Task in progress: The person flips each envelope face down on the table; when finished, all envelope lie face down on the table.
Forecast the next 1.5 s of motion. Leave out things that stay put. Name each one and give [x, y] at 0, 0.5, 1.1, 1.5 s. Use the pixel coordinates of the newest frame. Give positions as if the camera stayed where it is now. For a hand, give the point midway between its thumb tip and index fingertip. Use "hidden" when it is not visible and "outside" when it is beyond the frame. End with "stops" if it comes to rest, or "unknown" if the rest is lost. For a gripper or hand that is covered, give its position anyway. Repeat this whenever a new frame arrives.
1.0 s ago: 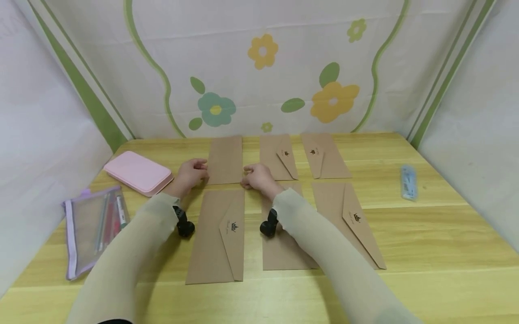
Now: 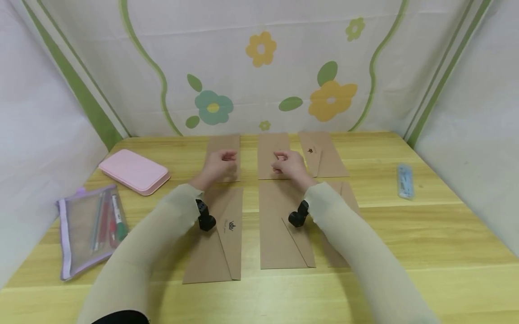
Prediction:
left hand: [234, 158] [253, 161] [259, 165] [258, 165]
right hand: [274, 158] [291, 160] [293, 167] [293, 167]

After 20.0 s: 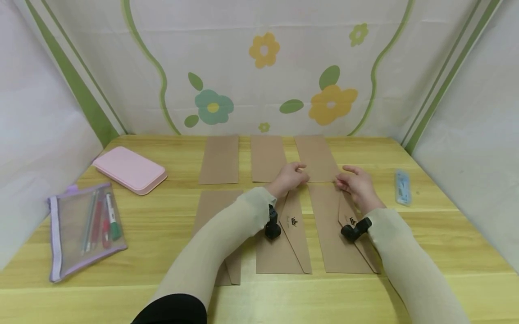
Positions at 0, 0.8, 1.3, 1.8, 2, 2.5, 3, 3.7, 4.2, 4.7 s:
brown paper envelope: [215, 236] [215, 236] [215, 236] [215, 236] [215, 236] [215, 236] [213, 234] [209, 231] [201, 222] [205, 214]
left hand: [309, 170] [287, 166] [253, 173] [217, 192] [204, 198] [195, 208] [196, 210] [188, 204] [184, 191] [197, 176]
right hand: [343, 171] [324, 166] [299, 177] [271, 192] [260, 201] [243, 216] [238, 221] [232, 220] [222, 215] [218, 211]

